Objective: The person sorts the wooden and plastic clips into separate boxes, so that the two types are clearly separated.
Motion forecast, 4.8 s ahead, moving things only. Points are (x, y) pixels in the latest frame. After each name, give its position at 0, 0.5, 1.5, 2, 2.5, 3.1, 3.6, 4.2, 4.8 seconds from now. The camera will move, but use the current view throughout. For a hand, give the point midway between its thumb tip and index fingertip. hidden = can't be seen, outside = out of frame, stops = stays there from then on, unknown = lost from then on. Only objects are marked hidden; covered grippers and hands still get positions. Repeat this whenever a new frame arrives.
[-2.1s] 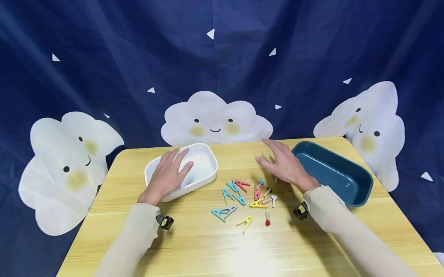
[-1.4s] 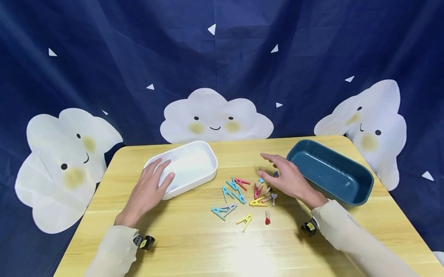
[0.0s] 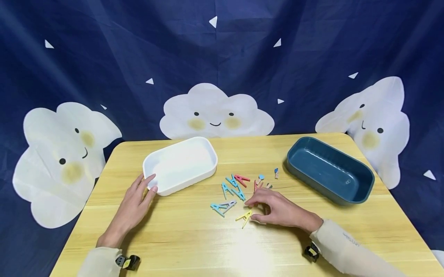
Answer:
yellow plastic clothespin: (245, 219) (245, 219) (240, 207) (230, 193) (221, 177) (206, 164) (198, 163) (193, 168) (198, 171)
right hand: (247, 213) (247, 219) (244, 209) (233, 195) (224, 178) (209, 165) (200, 163) (194, 167) (201, 165)

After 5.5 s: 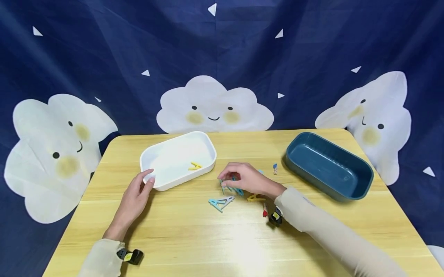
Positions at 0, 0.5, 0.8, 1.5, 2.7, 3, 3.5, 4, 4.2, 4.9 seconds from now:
gray plastic clothespin: (227, 201) (225, 202) (226, 201) (224, 199) (205, 162) (201, 160) (193, 158) (190, 158) (192, 160) (198, 157)
right hand: (219, 183) (226, 199) (226, 203) (225, 201) (207, 164) (202, 162) (193, 159) (190, 159) (189, 160) (204, 172)

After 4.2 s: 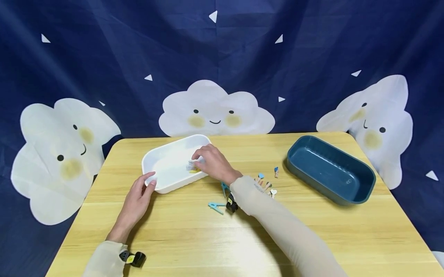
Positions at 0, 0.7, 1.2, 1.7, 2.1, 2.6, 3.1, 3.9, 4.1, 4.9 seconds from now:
light blue plastic clothespin: (215, 207) (215, 207) (215, 207) (215, 207) (215, 206) (215, 206) (214, 205) (203, 181) (197, 176) (187, 167)
right hand: (191, 162) (205, 175) (215, 200) (218, 208) (217, 212) (217, 213) (217, 211) (206, 184) (201, 178) (188, 168)

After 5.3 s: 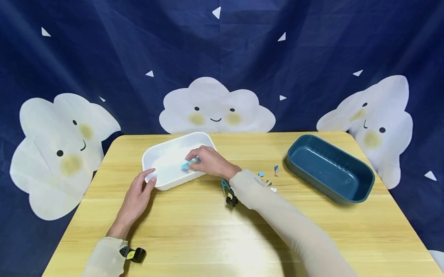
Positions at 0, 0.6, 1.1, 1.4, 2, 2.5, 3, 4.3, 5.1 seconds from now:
light blue plastic clothespin: (239, 193) (239, 193) (239, 193) (239, 193) (239, 193) (239, 193) (236, 193) (213, 163) (195, 154)
right hand: (186, 165) (194, 165) (218, 181) (228, 183) (241, 191) (241, 199) (241, 197) (219, 167) (199, 157)

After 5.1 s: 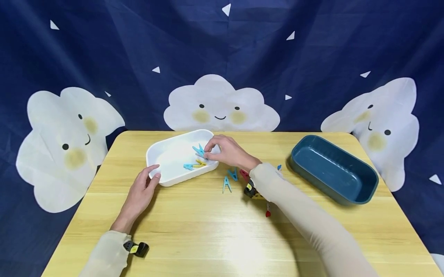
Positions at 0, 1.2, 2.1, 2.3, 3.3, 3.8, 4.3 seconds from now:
light blue plastic clothespin: (200, 152) (191, 160) stops
right hand: (203, 155) (193, 158) (216, 157) (224, 162) (248, 178) (250, 183) (248, 183)

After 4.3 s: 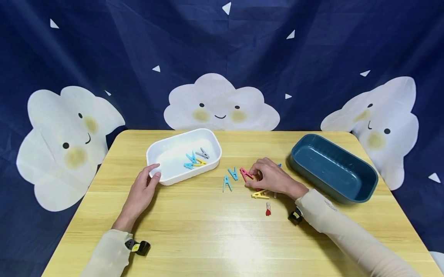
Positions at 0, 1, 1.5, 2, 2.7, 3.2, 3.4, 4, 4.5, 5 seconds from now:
red plastic clothespin: (246, 174) (242, 170) (236, 153) (212, 150) (188, 151) (184, 155) (184, 157) (186, 159) stops
right hand: (248, 182) (246, 175) (239, 159) (215, 155) (191, 157) (185, 161) (183, 162) (186, 163) (200, 150) (221, 157)

